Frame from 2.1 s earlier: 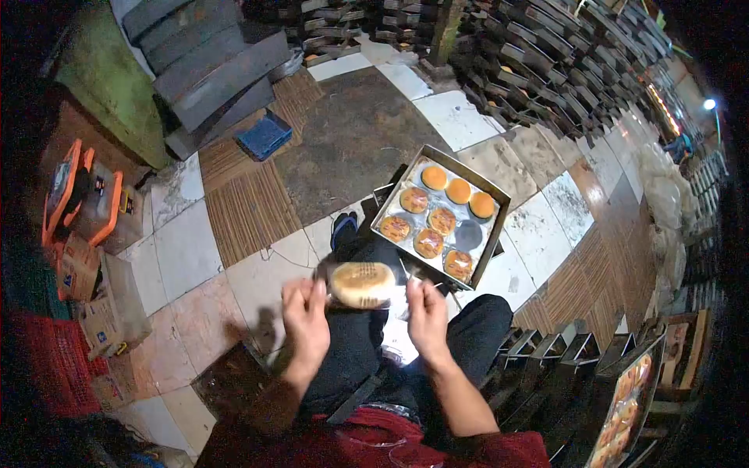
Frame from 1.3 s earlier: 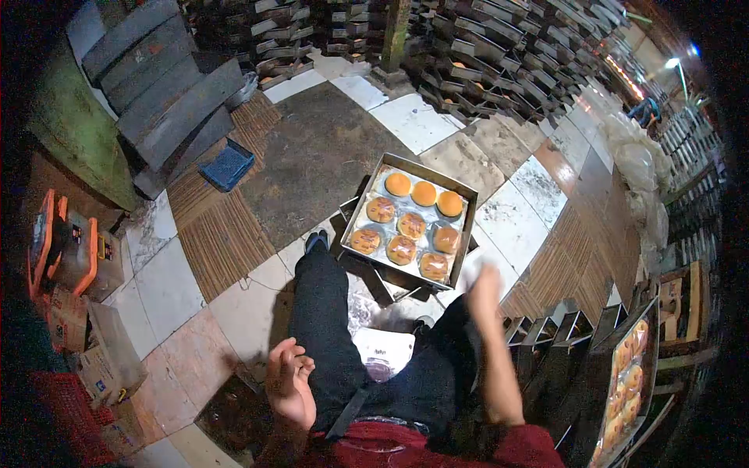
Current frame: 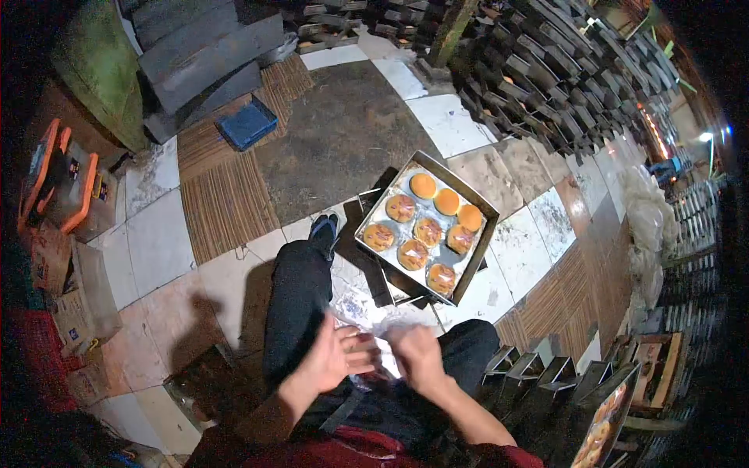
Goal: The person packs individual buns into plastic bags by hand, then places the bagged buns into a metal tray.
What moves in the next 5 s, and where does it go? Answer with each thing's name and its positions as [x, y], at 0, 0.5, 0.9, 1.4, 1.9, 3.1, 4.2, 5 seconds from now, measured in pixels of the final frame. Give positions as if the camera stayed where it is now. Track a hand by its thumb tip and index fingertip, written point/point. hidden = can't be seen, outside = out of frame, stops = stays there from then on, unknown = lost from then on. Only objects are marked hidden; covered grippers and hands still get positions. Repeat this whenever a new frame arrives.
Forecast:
round golden bun: [423, 185] [423, 185] [423, 185] [416, 188] [437, 200] [390, 381] [329, 283] [341, 286]
clear printed plastic bag: [372, 349] [389, 257] [377, 215] [366, 191] [395, 229] [382, 352] [335, 274] [345, 287]
left hand: [334, 314]/[365, 331] [373, 217]/[373, 216] [355, 173]/[349, 190] [342, 152]/[341, 164] [384, 195]/[381, 191] [416, 397]/[383, 321] [242, 313]/[303, 263] [268, 303]/[325, 278]
right hand: [394, 355]/[393, 346] [445, 222]/[441, 226] [456, 143]/[447, 147] [420, 183]/[429, 173] [429, 156]/[422, 160] [366, 441]/[393, 395] [372, 391]/[380, 375] [389, 439]/[386, 434]

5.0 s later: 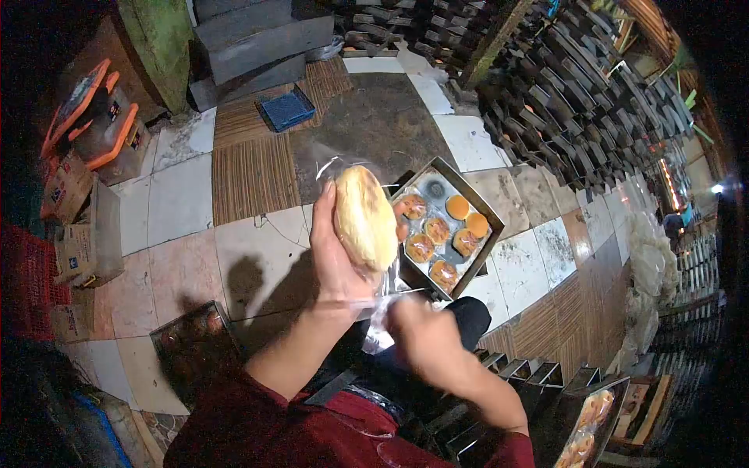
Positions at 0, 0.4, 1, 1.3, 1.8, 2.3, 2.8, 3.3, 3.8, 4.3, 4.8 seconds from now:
round golden bun: [365, 219] [428, 312] [355, 356] [358, 351] [348, 313] [439, 203] [435, 184] stops
clear printed plastic bag: [365, 228] [423, 312] [357, 349] [358, 343] [348, 313] [439, 203] [435, 184] stops
clear printed plastic bag: hidden hidden hidden hidden hidden hidden hidden [381, 317] [396, 255] [403, 180] [393, 166]
left hand: [322, 180]/[367, 175] [425, 366]/[448, 340] [342, 306]/[336, 310] [356, 310]/[351, 307] [315, 298]/[311, 310] [267, 277]/[271, 271] [299, 249]/[319, 249] [403, 276]/[397, 277] [365, 182]/[418, 219] [381, 163]/[385, 182] [360, 161]/[372, 172]
right hand: [388, 356]/[387, 347] [446, 281]/[438, 248] [381, 323]/[378, 327] [381, 323]/[383, 327] [390, 314]/[391, 321] [468, 200]/[489, 180] [370, 339]/[369, 325] [375, 318]/[383, 325] [447, 288]/[443, 284] [549, 168]/[544, 162] [461, 193]/[471, 198]

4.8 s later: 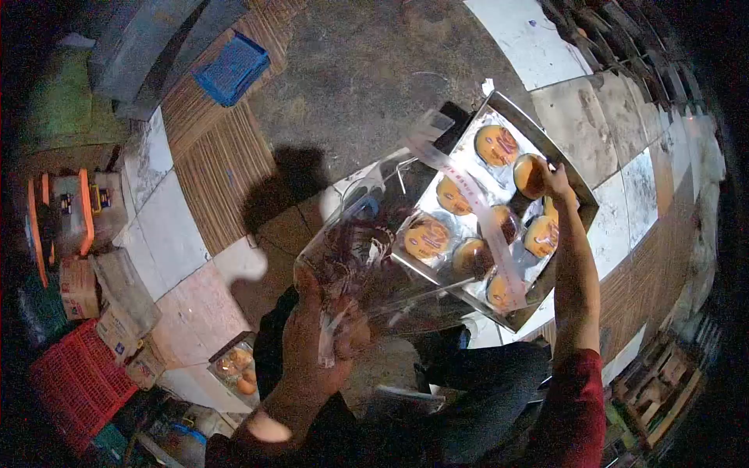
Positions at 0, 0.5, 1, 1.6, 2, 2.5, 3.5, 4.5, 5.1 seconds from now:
round golden bun: [531, 175] [559, 197] [529, 416] outside [401, 453] [392, 389] [383, 410] [369, 427] [369, 358]
clear printed plastic bag: [392, 246] [436, 231] [432, 302] [473, 340] [422, 330] [416, 287] [391, 371] [375, 400] [370, 347]
left hand: [302, 277]/[337, 297] [386, 288]/[403, 296] [461, 427]/[449, 414] outside outside outside unknown
right hand: [541, 159]/[554, 159] [591, 192]/[567, 181] outside/[564, 431] outside outside outside outside/[372, 462] outside outside/[393, 464]

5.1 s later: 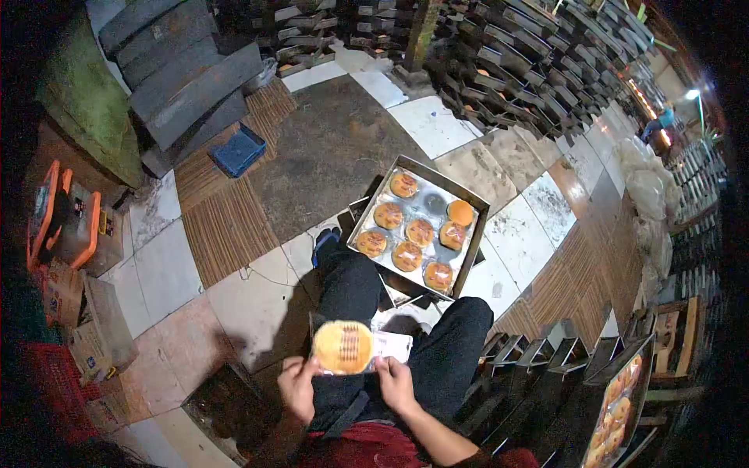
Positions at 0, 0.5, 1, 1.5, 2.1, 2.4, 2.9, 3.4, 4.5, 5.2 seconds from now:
round golden bun: [343, 347] [423, 218] [433, 195] stops
round golden bun: [460, 213] [460, 213] [460, 213] [460, 213] [460, 213] [460, 213] [457, 209] [442, 202] [358, 321] [340, 256]
clear printed plastic bag: [343, 347] [423, 218] [433, 195] stops
clear printed plastic bag: hidden hidden hidden [377, 350] [376, 316] [390, 277] [368, 221] [388, 256] [352, 302] [351, 253]
left hand: [312, 360]/[318, 373] [236, 347]/[231, 325] [309, 345]/[321, 338] [304, 347]/[315, 342] [348, 305]/[357, 297] [352, 244]/[346, 254] [339, 226]/[332, 233] [374, 240]/[368, 234] [288, 308]/[364, 285] [248, 299]/[311, 237]
right hand: [377, 360]/[377, 367] [456, 231]/[470, 208] [373, 378]/[369, 368] [379, 376]/[382, 368] [421, 334]/[404, 306] [443, 218]/[443, 229] [464, 201]/[462, 214] [465, 180]/[441, 181] [344, 433]/[360, 370] [393, 368]/[396, 355]

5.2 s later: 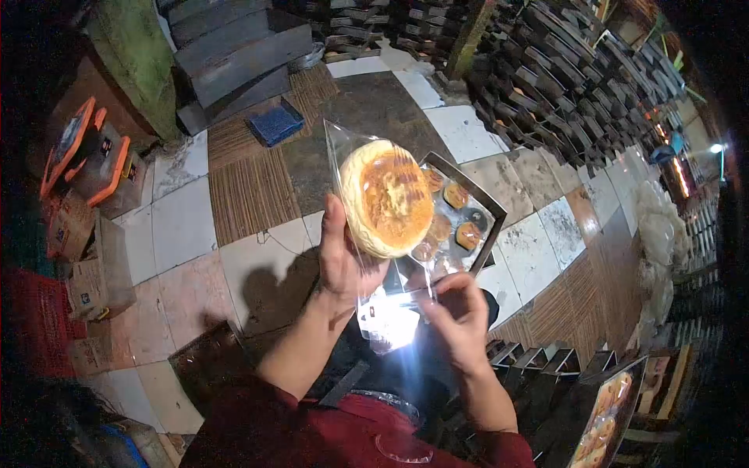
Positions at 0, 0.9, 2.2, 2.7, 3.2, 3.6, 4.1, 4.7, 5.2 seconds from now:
bagged round bun: [468, 235] [468, 235] [468, 235] [468, 235] [468, 235] [468, 235] [468, 235] [468, 235] [534, 219]
round golden bun: [387, 199] [454, 276] [360, 248] [348, 299] [491, 207] [491, 207] [469, 204] [447, 173] [536, 163]
clear printed plastic bag: [384, 216] [447, 279] [359, 244] [346, 300] [491, 207] [491, 207] [469, 204] [447, 173] hidden
left hand: [314, 199]/[374, 169] [397, 297]/[455, 307] [341, 235]/[340, 237] [315, 299]/[320, 300] [351, 241]/[356, 228] [435, 213]/[431, 208] [441, 220]/[434, 213] [439, 213]/[435, 205] [424, 171]/[421, 167]
right hand: [421, 304]/[425, 293] [435, 318]/[487, 228] [410, 238]/[408, 256] [355, 316]/[369, 274] [431, 275]/[438, 280] [465, 232]/[473, 232] [481, 219]/[483, 212] [404, 230]/[409, 234] [425, 252]/[418, 251]

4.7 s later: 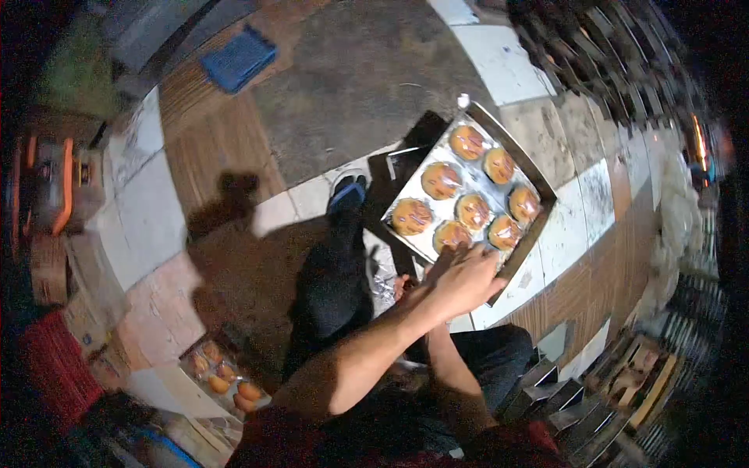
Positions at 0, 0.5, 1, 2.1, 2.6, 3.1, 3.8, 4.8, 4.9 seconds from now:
bagged round bun: [504, 232] [598, 261] [698, 301] outside outside hidden hidden hidden hidden
round golden bun: [468, 142] [469, 142] [696, 133] [613, 436] hidden hidden hidden hidden hidden
round golden bun: [499, 165] [500, 162] [708, 181] [609, 439] outside hidden hidden hidden hidden
round golden bun: [523, 204] [653, 249] hidden outside outside hidden hidden hidden hidden
square metal tray of buns: [468, 204] [472, 203] [683, 249] outside outside outside hidden hidden hidden
square metal tray of buns: hidden hidden [475, 227] [475, 234] [478, 237] [473, 228] [467, 230] [469, 208] [469, 208]
clear printed plastic bag: hidden hidden hidden hidden hidden [412, 401] [403, 385] [496, 172] [509, 177]
left hand: [501, 283]/[494, 255] [493, 213]/[486, 195] [471, 198]/[462, 191] [448, 230]/[440, 237] [443, 326]/[436, 306] [423, 361]/[416, 346] [445, 356]/[440, 345] [441, 194]/[438, 206] [456, 190]/[451, 203]
right hand: [434, 245]/[438, 241] [457, 266]/[446, 257] [666, 378]/[662, 355] outside [408, 411]/[420, 397] [403, 417]/[405, 408] [413, 403]/[422, 394] [450, 232]/[454, 237] [440, 244]/[448, 248]

